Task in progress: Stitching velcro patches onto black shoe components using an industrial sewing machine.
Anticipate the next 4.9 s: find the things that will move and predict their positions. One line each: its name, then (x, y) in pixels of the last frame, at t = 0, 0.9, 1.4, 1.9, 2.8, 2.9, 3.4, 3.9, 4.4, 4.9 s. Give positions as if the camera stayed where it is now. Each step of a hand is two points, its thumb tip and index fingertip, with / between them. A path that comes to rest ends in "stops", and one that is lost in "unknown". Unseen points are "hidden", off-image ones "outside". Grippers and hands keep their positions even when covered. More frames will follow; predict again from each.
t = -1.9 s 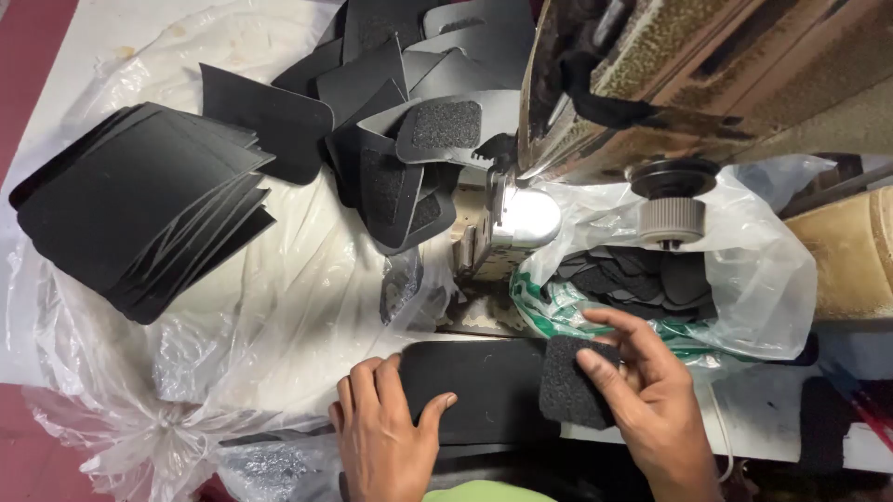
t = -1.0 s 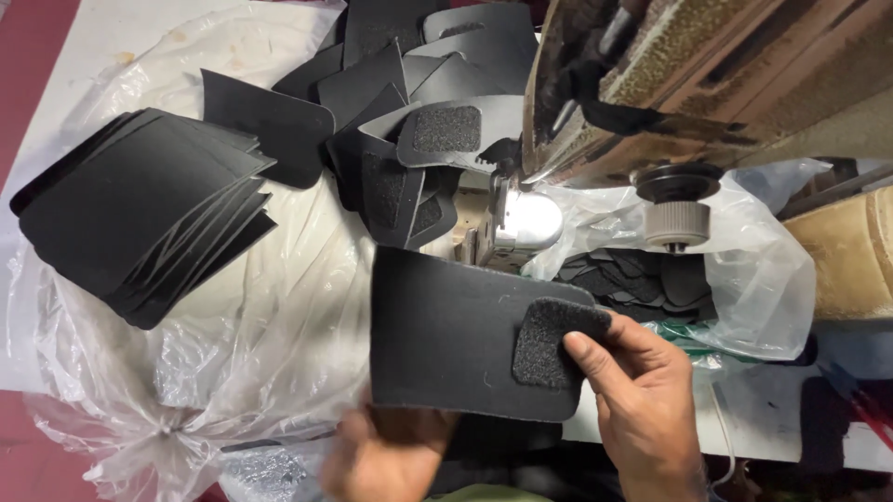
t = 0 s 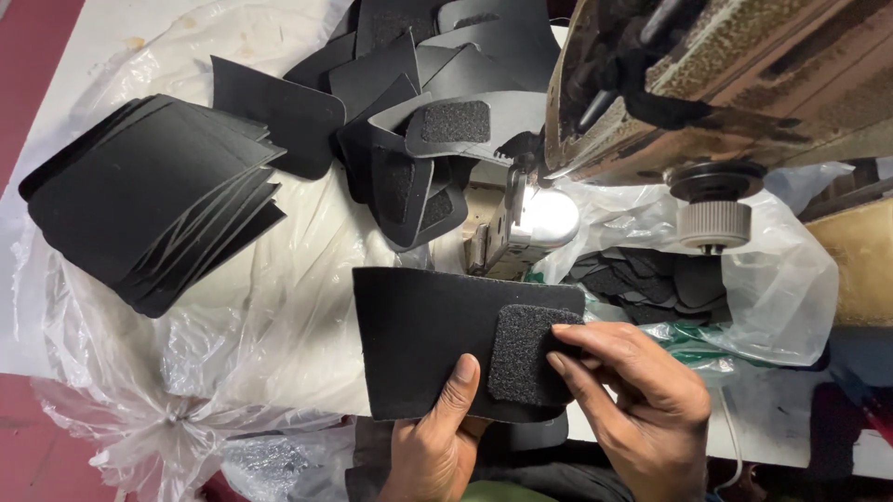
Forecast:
black shoe panel: (460, 344) (452, 350) (478, 329) (464, 325) (460, 328) (460, 325) (443, 282) (472, 179) (484, 174) (483, 160)
black velcro patch: (534, 356) (518, 356) (532, 347) (517, 346) (519, 357) (518, 358) (496, 329) (482, 245) (483, 233) (478, 221)
left hand: (469, 371)/(457, 323) (485, 376)/(455, 321) (480, 404)/(467, 384) (505, 422)/(449, 340) (480, 383)/(486, 355) (479, 386)/(482, 355) (471, 357)/(477, 314) (459, 241)/(488, 200) (458, 231)/(493, 196) (453, 222)/(490, 182)
right hand: (554, 370)/(556, 334) (574, 348)/(570, 291) (566, 342)/(574, 290) (553, 343)/(561, 294) (552, 360)/(557, 315) (551, 362)/(555, 318) (536, 348)/(550, 274) (527, 281)/(538, 253) (518, 277)/(531, 253) (514, 275)/(530, 245)

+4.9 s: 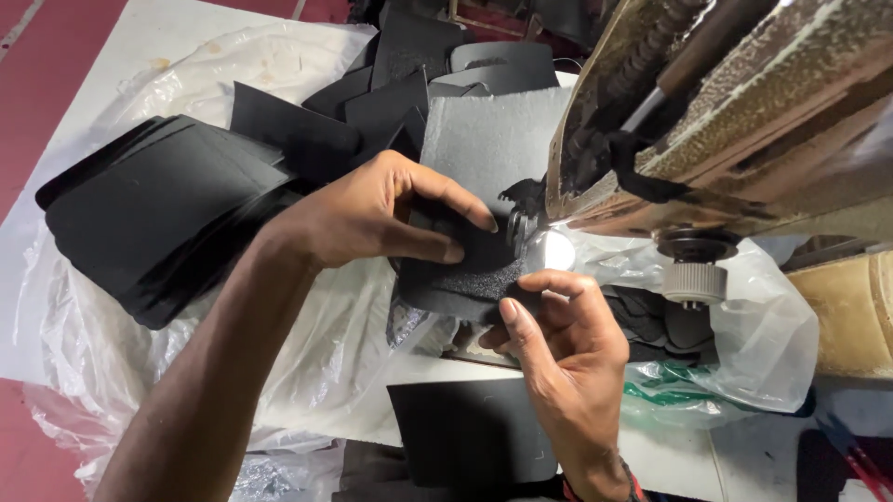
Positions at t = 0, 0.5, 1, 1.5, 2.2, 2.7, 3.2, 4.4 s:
black shoe panel: (481, 206) (472, 195) (442, 209) (424, 274) (412, 234) (421, 224) (408, 319) (445, 308)
black velcro patch: (474, 262) (472, 243) (469, 240) (473, 279) (475, 256) (474, 239) (468, 262) (460, 244)
left hand: (451, 262)/(487, 226) (454, 247)/(482, 211) (449, 262)/(459, 213) (471, 306)/(453, 266) (448, 285)/(453, 250) (452, 273)/(455, 236) (488, 379)/(468, 301) (440, 244)/(475, 217)
right hand: (506, 315)/(522, 287) (517, 317)/(518, 286) (554, 313)/(524, 266) (487, 374)/(515, 319) (492, 357)/(498, 323) (479, 362)/(488, 320) (489, 354)/(496, 304) (473, 361)/(486, 303)

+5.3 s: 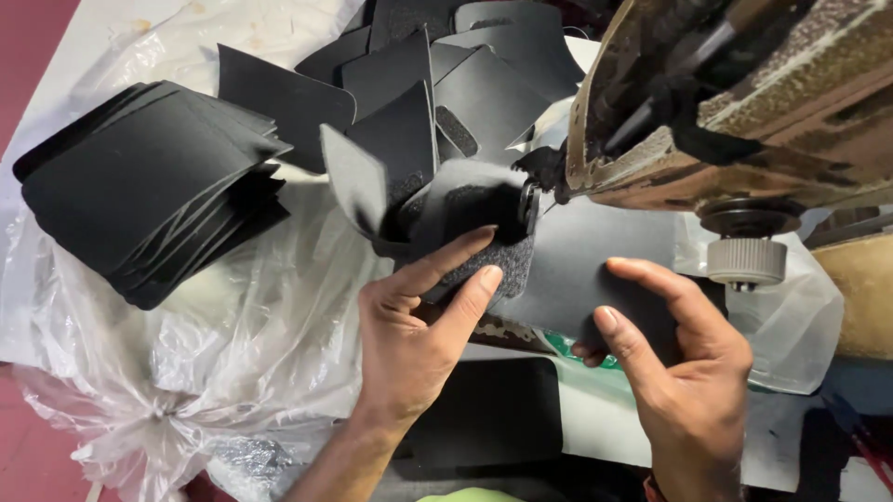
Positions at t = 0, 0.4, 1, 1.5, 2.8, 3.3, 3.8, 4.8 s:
black shoe panel: (565, 258) (566, 240) (562, 218) (478, 195) (490, 181) (491, 93) (495, 136) (476, 159)
black velcro patch: (488, 244) (492, 221) (492, 186) (478, 216) (496, 197) (471, 95) (492, 120) (471, 156)
left hand: (494, 283)/(491, 238) (483, 253)/(482, 178) (493, 221)/(496, 174) (507, 274)/(498, 228) (534, 260)/(527, 207) (492, 139)/(468, 109) (492, 128)/(484, 106) (473, 420)/(422, 356)
right hand: (598, 323)/(609, 272) (604, 301)/(610, 250) (618, 253)/(622, 221) (649, 257)/(652, 235) unknown

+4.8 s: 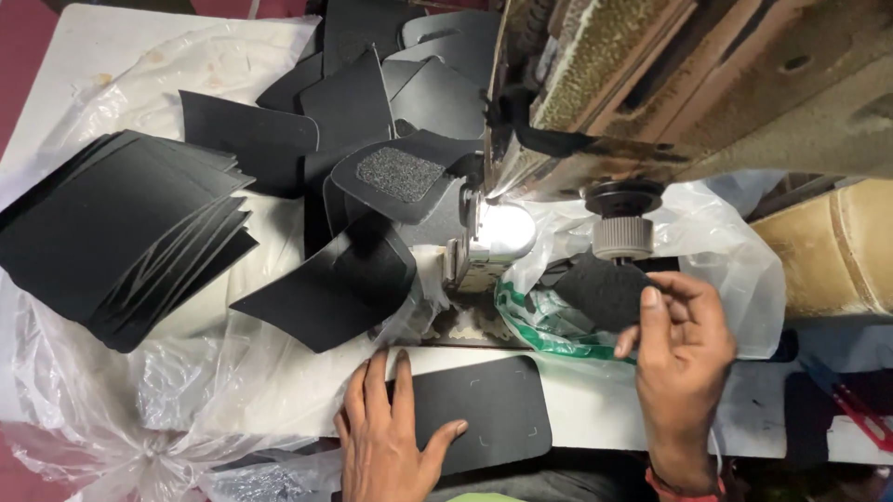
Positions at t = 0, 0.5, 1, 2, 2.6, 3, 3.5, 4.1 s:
black shoe panel: (467, 416) (473, 400) (462, 400) (448, 340) (445, 344) (441, 346) (459, 346) (453, 312)
black velcro patch: (607, 293) (567, 396) (532, 406) (515, 365) (512, 362) (507, 365) (517, 371) (495, 353)
left hand: (462, 419)/(407, 362) (434, 400)/(429, 380) (404, 370)/(408, 323) (440, 363)/(439, 329) (469, 397)/(456, 332) (472, 389)/(466, 344) (474, 390)/(468, 344) (463, 372)/(331, 304)
right hand: (645, 301)/(651, 284) (590, 387)/(574, 362) (551, 387)/(544, 353) (535, 355)/(536, 322) (530, 351)/(532, 318) (521, 359)/(522, 324) (549, 358)/(535, 316) (531, 343)/(531, 308)

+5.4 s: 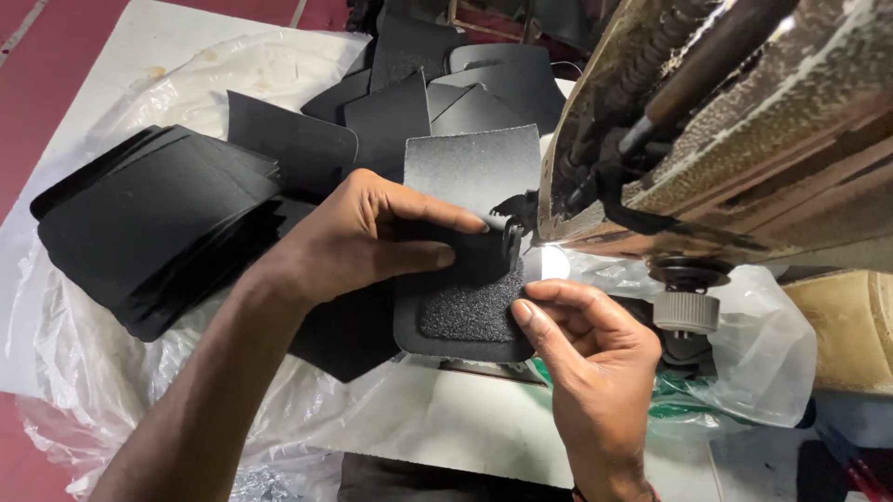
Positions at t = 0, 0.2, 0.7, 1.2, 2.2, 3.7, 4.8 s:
black shoe panel: (467, 244) (469, 247) (472, 237) (467, 227) (449, 208) (424, 251) (462, 309)
black velcro patch: (472, 300) (471, 299) (467, 286) (464, 274) (457, 243) (475, 244) (468, 274)
left hand: (447, 266)/(480, 225) (450, 260)/(476, 223) (448, 252)/(480, 222) (440, 236)/(476, 209) (421, 220)/(450, 190) (434, 280)/(438, 247) unknown
right hand: (521, 314)/(527, 295) (519, 315)/(527, 295) (518, 309)/(524, 291) (509, 338)/(525, 297) (547, 321)/(519, 277) (499, 419)/(504, 373) (528, 346)/(563, 288)

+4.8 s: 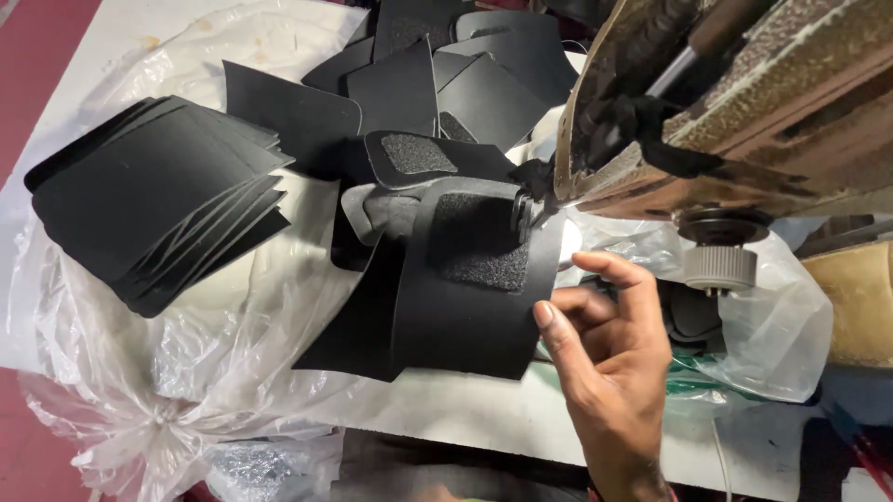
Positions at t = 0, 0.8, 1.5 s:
black shoe panel: (472, 279) (450, 278) (543, 273)
black velcro patch: (479, 243) (459, 215) (475, 258)
right hand: (539, 316)/(576, 258) (475, 333)/(496, 286) (592, 293)/(598, 254)

